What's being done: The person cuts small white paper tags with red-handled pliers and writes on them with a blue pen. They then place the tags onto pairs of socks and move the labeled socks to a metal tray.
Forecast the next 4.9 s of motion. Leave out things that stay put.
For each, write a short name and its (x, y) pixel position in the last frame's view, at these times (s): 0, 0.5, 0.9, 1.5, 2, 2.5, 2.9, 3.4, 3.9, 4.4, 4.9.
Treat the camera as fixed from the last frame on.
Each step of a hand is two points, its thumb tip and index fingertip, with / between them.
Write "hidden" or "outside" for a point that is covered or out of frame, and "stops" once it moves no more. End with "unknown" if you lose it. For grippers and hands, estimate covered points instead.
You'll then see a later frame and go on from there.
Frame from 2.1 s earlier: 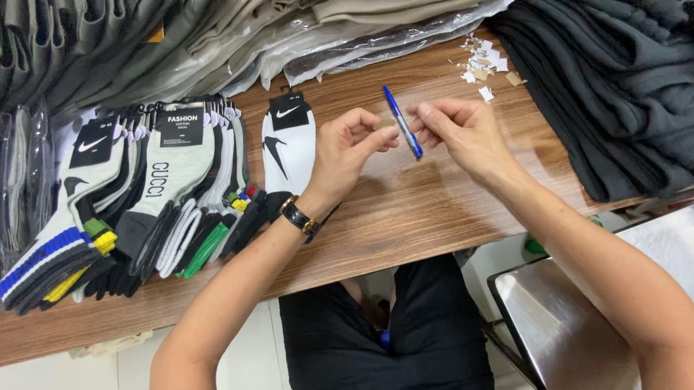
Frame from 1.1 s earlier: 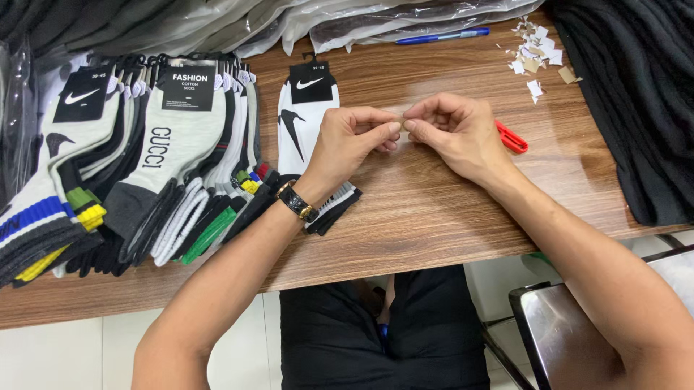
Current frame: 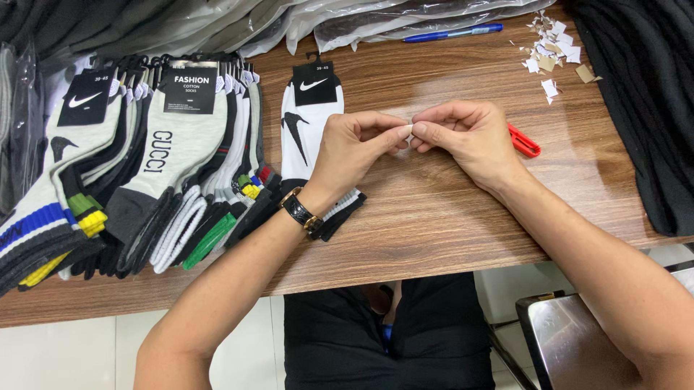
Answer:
red-handled snips: (514, 135) (514, 135) (514, 135) (482, 116) (419, 134) (411, 137) (412, 133) (409, 133) (409, 133) (425, 132) (422, 142)
small white paper tag: (410, 129) (409, 128) (410, 127) (396, 103) (391, 104) (395, 113) (396, 115) (394, 117) (397, 121) (391, 109) (390, 110)
left hand: (406, 130)/(412, 123) (404, 132)/(407, 127) (400, 128)/(402, 127) (385, 109)/(396, 105) (381, 110)/(391, 106) (386, 115)/(395, 111) (388, 113)/(396, 107) (387, 117)/(394, 112) (392, 122)/(400, 119) (386, 114)/(393, 106) (383, 111)/(388, 107)
right hand: (421, 126)/(416, 120) (417, 128)/(414, 126) (430, 125)/(420, 119) (479, 130)/(496, 120) (426, 122)/(399, 131) (417, 126)/(402, 143) (418, 124)/(403, 143) (418, 129)/(404, 146) (421, 130)/(406, 148) (433, 122)/(411, 137) (424, 132)/(405, 145)

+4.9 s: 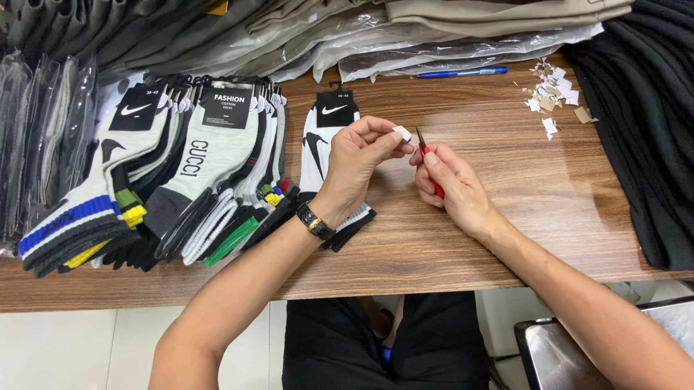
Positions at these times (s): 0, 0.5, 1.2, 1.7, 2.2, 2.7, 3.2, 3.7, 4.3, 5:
red-handled snips: (429, 160) (423, 160) (420, 153) (438, 151) (425, 152) (430, 150) (434, 149) (438, 146) (443, 142) (446, 143)
left hand: (396, 134)/(400, 130) (399, 137)/(402, 135) (399, 139)/(404, 135) (399, 138)/(402, 135) (403, 140)/(410, 135) (403, 140)/(410, 134) (405, 141)/(410, 134) (405, 143)/(411, 135) (407, 141)/(413, 132) (411, 146)/(415, 140)
right hand: (431, 154)/(413, 165) (426, 156)/(410, 168) (427, 154)/(414, 169) (443, 147)/(424, 162) (432, 152)/(417, 167) (425, 155)/(414, 158) (420, 158)/(411, 158) (420, 157)/(411, 155) (424, 154)/(408, 156) (428, 156)/(414, 164)

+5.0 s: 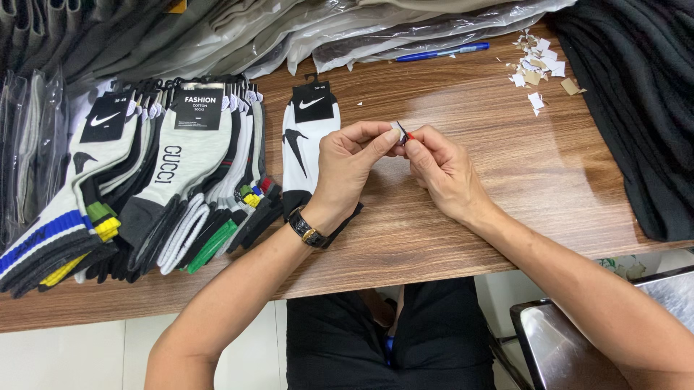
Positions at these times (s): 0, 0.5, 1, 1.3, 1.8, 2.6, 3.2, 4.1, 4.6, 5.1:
blue ballpoint pen: (442, 52) (442, 52) (442, 52) (442, 52) (442, 52) (466, 81) (553, 126) (462, 107) (456, 119) (453, 121)
red-handled snips: (411, 138) (461, 113) (490, 113) stops
small white paper tag: (396, 129) (369, 112) (340, 84) (349, 94) (368, 114) (395, 163) (394, 168) (397, 158) stops
left hand: (392, 137)/(397, 129) (366, 115)/(370, 112) (340, 91)/(340, 79) (350, 97)/(346, 86) (367, 116)/(370, 103) (394, 162)/(397, 151) (381, 194)/(400, 172) (379, 203)/(395, 167) stops
right hand: (412, 145)/(400, 155) (445, 117)/(458, 108) (417, 138)/(422, 145) (381, 136)/(366, 100) (502, 59)/(507, 52) (483, 106)/(485, 102) (583, 94)/(594, 133) (432, 123)/(431, 129) (412, 143)/(423, 141) (411, 145)/(421, 143)

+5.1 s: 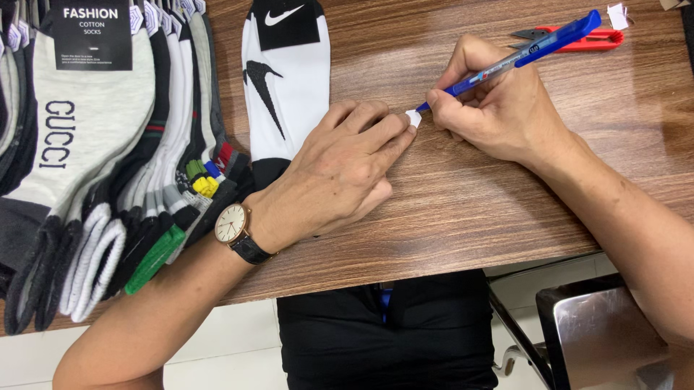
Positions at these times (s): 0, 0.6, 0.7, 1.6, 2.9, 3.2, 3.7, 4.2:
small white paper tag: (413, 117) (411, 117) (411, 117) (417, 125) (418, 128) (418, 128) (418, 129) (424, 137)
right hand: (434, 97)/(450, 95) (433, 103)/(452, 99) (433, 105)/(452, 98) (432, 110)/(454, 105) (433, 116)/(454, 111) (433, 120)/(454, 116) stops

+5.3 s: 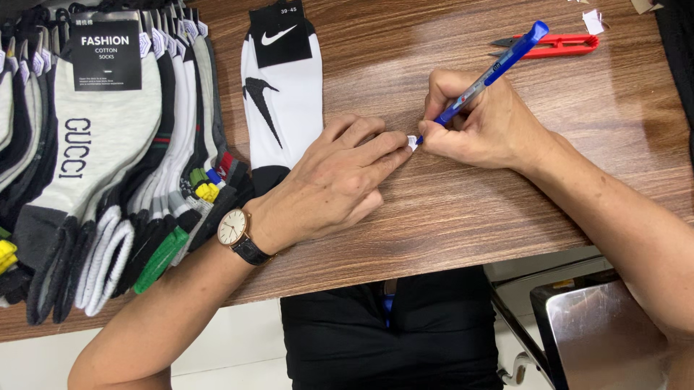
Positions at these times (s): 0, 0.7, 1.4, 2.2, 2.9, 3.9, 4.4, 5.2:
blue ballpoint pen: (481, 83) (483, 84) (482, 85) (479, 90) (481, 90) (539, 54) (505, 53) (469, 61)
small white paper tag: (412, 142) (413, 147) (415, 150) (415, 151) (418, 158) (432, 154) (412, 141) (417, 149)
left hand: (377, 186)/(406, 148) (372, 183)/(404, 151) (379, 198)/(409, 157) (378, 197)/(406, 159) (381, 202)/(410, 168) (389, 208)/(434, 160) (412, 151)/(439, 112) (398, 187)/(416, 146)
right hand: (421, 132)/(440, 127) (420, 133)/(441, 128) (423, 136)/(440, 131) (423, 143)/(444, 138) (427, 143)/(446, 138) (453, 93)/(468, 88) (450, 96)/(448, 86) (413, 102)/(417, 97)

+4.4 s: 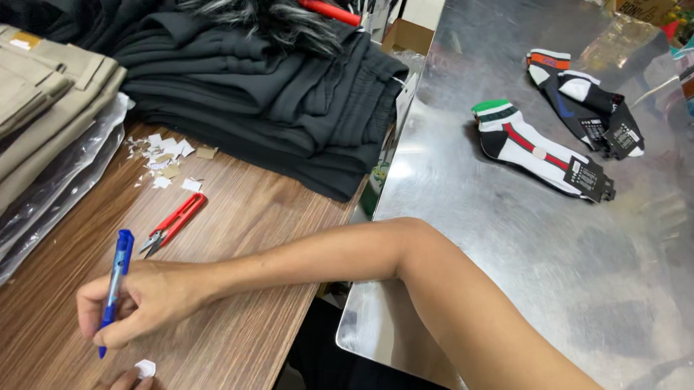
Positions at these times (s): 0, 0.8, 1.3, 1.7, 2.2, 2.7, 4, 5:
blue ballpoint pen: (115, 290) (91, 319) (131, 307) stops
small white paper tag: (145, 369) outside outside outside outside outside outside outside
left hand: (161, 370)/(140, 337) outside outside outside outside outside outside outside
right hand: (100, 347)/(97, 341) (73, 381)/(79, 371) (125, 364)/(132, 347) (129, 361)/(134, 345) (132, 357)/(137, 343) (134, 363)/(141, 345) (137, 365)/(143, 348) (140, 363)/(144, 348)

